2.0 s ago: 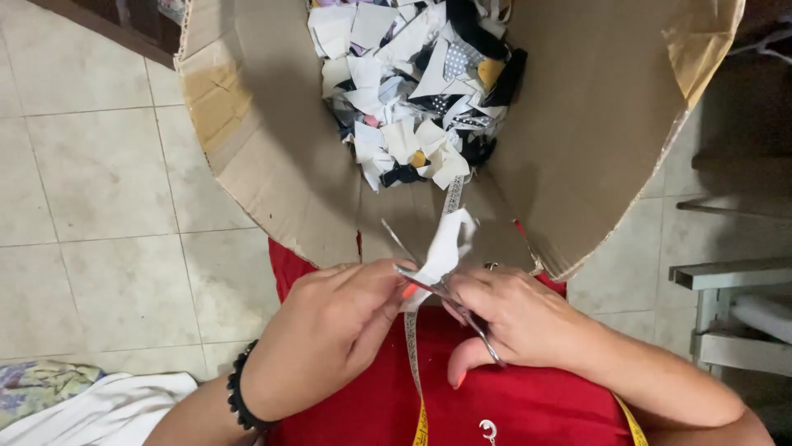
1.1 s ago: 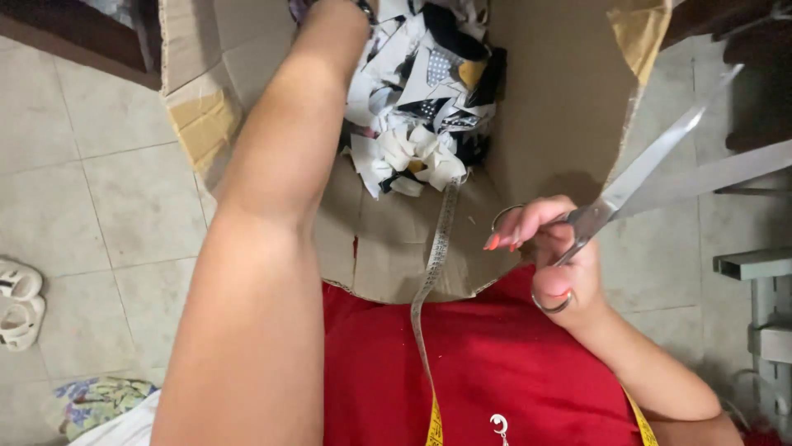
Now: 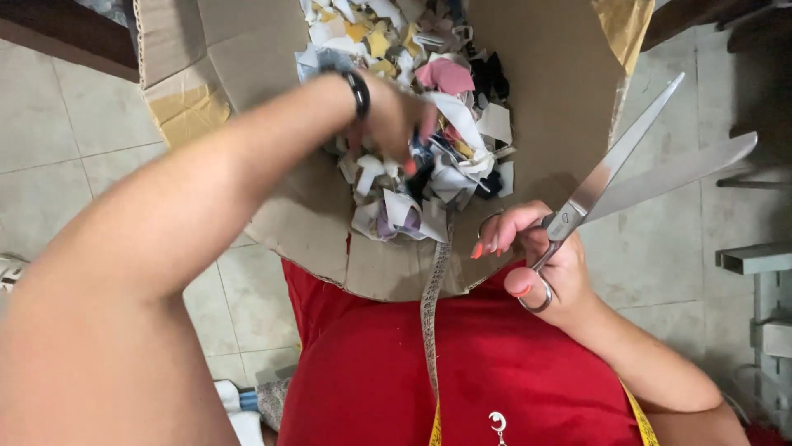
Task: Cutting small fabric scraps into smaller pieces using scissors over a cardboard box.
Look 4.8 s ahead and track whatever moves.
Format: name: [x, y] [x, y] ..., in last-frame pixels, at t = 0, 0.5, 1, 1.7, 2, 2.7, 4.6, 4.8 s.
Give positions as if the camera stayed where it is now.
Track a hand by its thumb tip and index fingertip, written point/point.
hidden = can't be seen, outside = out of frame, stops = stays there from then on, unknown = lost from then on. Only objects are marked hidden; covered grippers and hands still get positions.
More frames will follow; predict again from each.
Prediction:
large metal scissors: [569, 217] [565, 209] [571, 206] [638, 101] [729, 89] [693, 106] [703, 197] [712, 195]
bunch of multicolored fabric scraps: [365, 43] [365, 52] [422, 15] [416, 167] [384, 124] [268, 65] hidden hidden
left hand: [404, 173]/[413, 149] [379, 121]/[379, 83] outside [370, 135]/[370, 143] [328, 89]/[334, 51] [319, 66]/[310, 9] unknown
right hand: [516, 293]/[498, 244] [512, 281]/[498, 243] [508, 274]/[500, 242] [480, 156]/[524, 112] [539, 120]/[596, 85] [520, 136]/[601, 88] [570, 195]/[618, 178] [566, 193]/[616, 178]

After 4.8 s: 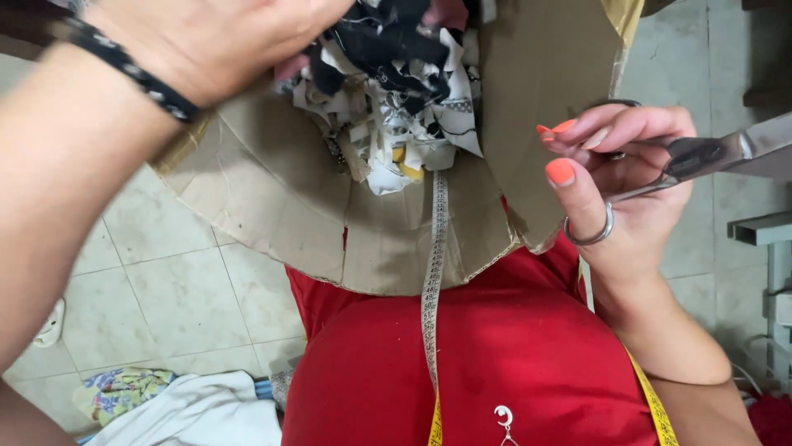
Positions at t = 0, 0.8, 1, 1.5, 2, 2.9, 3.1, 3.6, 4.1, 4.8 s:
large metal scissors: [712, 154] [699, 150] [665, 160] [460, 221] [458, 213] [510, 183] [529, 206] [458, 244] [517, 204] [493, 230]
bunch of black, white and pink scraps: [377, 50] [377, 103] [377, 103] hidden hidden hidden hidden hidden hidden hidden
rectangular white fabric scrap: hidden hidden outside [396, 152] [361, 178] [339, 172] [322, 167] [384, 215] [328, 124] [336, 29]
left hand: [275, 52]/[309, 40] [376, 34]/[381, 40] outside [419, 151]/[399, 158] [393, 191]/[367, 196] [296, 188]/[310, 204] [325, 215]/[354, 180] [376, 273]/[427, 191] [358, 205]/[359, 93] [354, 89]/outside
right hand: [556, 162]/[609, 143] [554, 174]/[597, 145] [576, 247]/[553, 173] [466, 327]/[469, 271] [441, 304]/[479, 273] [505, 302]/[511, 270] [515, 270]/[509, 268] [499, 368]/[499, 292] [504, 311]/[538, 220] [487, 307]/[537, 241]

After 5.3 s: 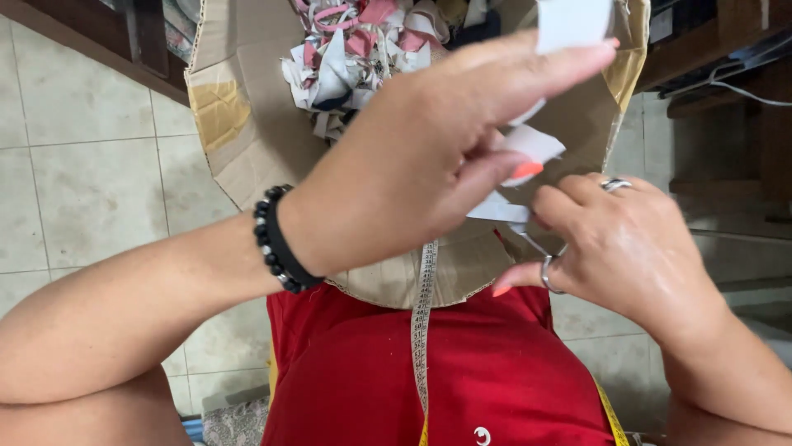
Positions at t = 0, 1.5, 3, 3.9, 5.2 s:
large metal scissors: [517, 216] [625, 136] [497, 251] [472, 232] [456, 269]
black fabric scrap with white edge: hidden [491, 182] [385, 121] [447, 208] [399, 242]
left hand: [530, 152]/[599, 58] [471, 167]/[461, 160] [398, 97]/[347, 141] [444, 210]/[404, 224] [454, 179]/[462, 168]
right hand: [494, 289]/[556, 225] [514, 192]/[520, 157] [530, 323]/[476, 316] [507, 347]/[479, 303] [485, 366]/[500, 295]

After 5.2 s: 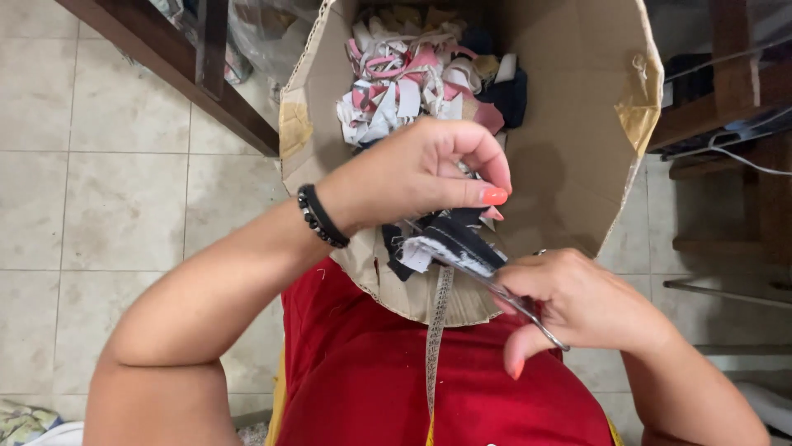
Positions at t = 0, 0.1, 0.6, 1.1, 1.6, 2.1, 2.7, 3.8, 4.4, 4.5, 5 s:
large metal scissors: [485, 280] [500, 279] [507, 240] [500, 245] [505, 253] [506, 263] [576, 248] [511, 271] [683, 242] [680, 248] [653, 267]
black fabric scrap with white edge: [448, 243] [464, 226] [468, 178] [469, 178] [479, 235] [483, 240] [463, 202] [456, 166] hidden hidden hidden
left hand: [502, 191]/[507, 184] [471, 133]/[517, 159] [463, 184]/[433, 213] [471, 195]/[471, 137] [486, 230]/[445, 239] [489, 244]/[447, 253] [448, 209]/[456, 187] [472, 155]/[482, 138] [441, 153]/[441, 170] [435, 194]/[435, 196] [433, 158]/[425, 163]
right hand: [511, 370]/[524, 307] [538, 369]/[530, 317] [568, 320]/[508, 304] [507, 325]/[517, 306] [524, 310]/[511, 311] [520, 340]/[508, 323] [580, 293]/[528, 295] [523, 354]/[547, 304] [656, 312]/[627, 253] [675, 295]/[622, 261] [699, 362]/[608, 283]

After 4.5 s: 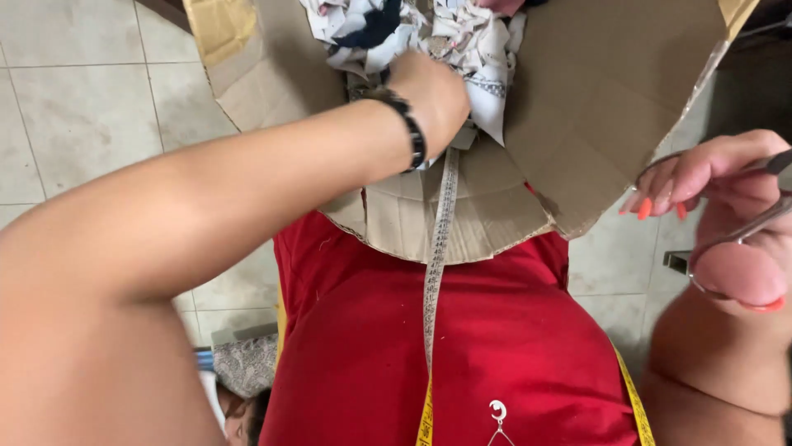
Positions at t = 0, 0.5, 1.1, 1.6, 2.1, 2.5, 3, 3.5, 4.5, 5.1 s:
large metal scissors: [773, 183] [733, 213] [564, 159] [576, 239] [573, 171] [605, 213] [550, 201] [486, 175] [479, 191] [479, 228]
curved black and white fabric scrap: hidden [452, 73] [520, 140] [515, 33] [563, 82] outside [553, 115] [528, 78] [481, 131] [466, 200]
left hand: [435, 106]/[435, 108] [429, 58]/[420, 65] [483, 114]/[485, 120] [447, 1]/outside [370, 59]/[520, 60] outside [524, 125]/[554, 135] [476, 78]/[466, 21] [489, 136]/[514, 2] [478, 195]/[472, 203]
right hand: [760, 253]/[675, 195] [775, 341]/[661, 233] [614, 256]/[526, 249] [726, 373]/[536, 311] [645, 255]/[535, 250] [726, 314]/[548, 280] [640, 305]/[508, 272] [451, 275]/[496, 246] [464, 299]/[502, 268] [502, 334]/[471, 291]

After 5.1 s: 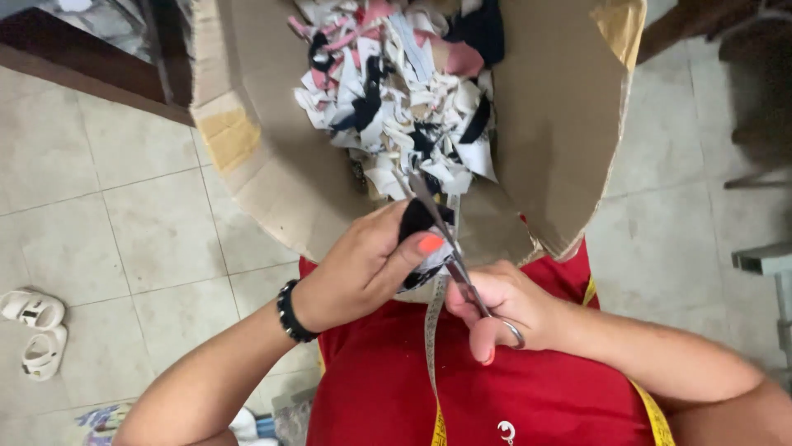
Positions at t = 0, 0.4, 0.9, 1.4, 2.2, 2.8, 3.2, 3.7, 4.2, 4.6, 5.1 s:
large metal scissors: [454, 263] [449, 264] [502, 267] [499, 244] [499, 213] [456, 231] [453, 215] [455, 227] [725, 197] [707, 193] [693, 191]
curved black and white fabric scrap: [424, 242] [424, 278] hidden hidden hidden hidden hidden hidden hidden hidden hidden
triangular white printed fabric scrap: [475, 151] [475, 151] [469, 107] outside [479, 191] [443, 176] [404, 164] [422, 211] hidden hidden hidden
bunch of mostly white fabric scraps: hidden hidden hidden hidden hidden hidden hidden [447, 127] [453, 146] [430, 82] [395, 72]
left hand: [430, 237]/[434, 243] [404, 258]/[421, 267] [477, 167]/[483, 174] [399, 26]/[362, 1] [423, 235]/[420, 220] [415, 169]/[376, 97] [412, 169]/[393, 150] [428, 205]/[370, 210] [426, 161]/[460, 162] [420, 101]/[426, 94] [363, 45]/[370, 42]
right hand: [483, 357]/[461, 321] [478, 357]/[469, 313] [567, 357]/[493, 317] [574, 323]/[489, 307] [497, 272]/[494, 284] [445, 324]/[466, 277] [444, 304]/[482, 276] [442, 308]/[479, 289] [744, 292]/[634, 220] [700, 274]/[615, 223] [678, 267]/[604, 221]

